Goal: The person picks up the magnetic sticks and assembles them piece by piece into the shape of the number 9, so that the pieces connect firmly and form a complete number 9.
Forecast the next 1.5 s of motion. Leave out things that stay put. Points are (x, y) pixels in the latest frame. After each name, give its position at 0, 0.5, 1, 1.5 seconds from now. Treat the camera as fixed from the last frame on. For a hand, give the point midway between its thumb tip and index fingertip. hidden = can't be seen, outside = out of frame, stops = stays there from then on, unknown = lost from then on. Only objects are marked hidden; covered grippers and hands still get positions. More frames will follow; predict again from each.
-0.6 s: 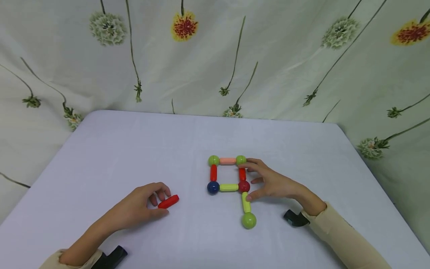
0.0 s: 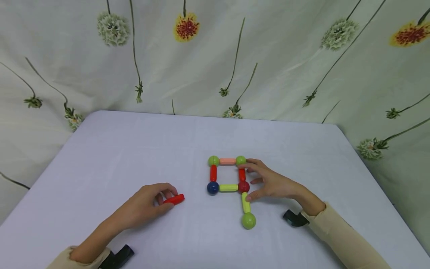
red magnetic stick: (174, 200) (192, 206) (213, 213) (225, 220)
left hand: (167, 201) (184, 207) (205, 214) (218, 219)

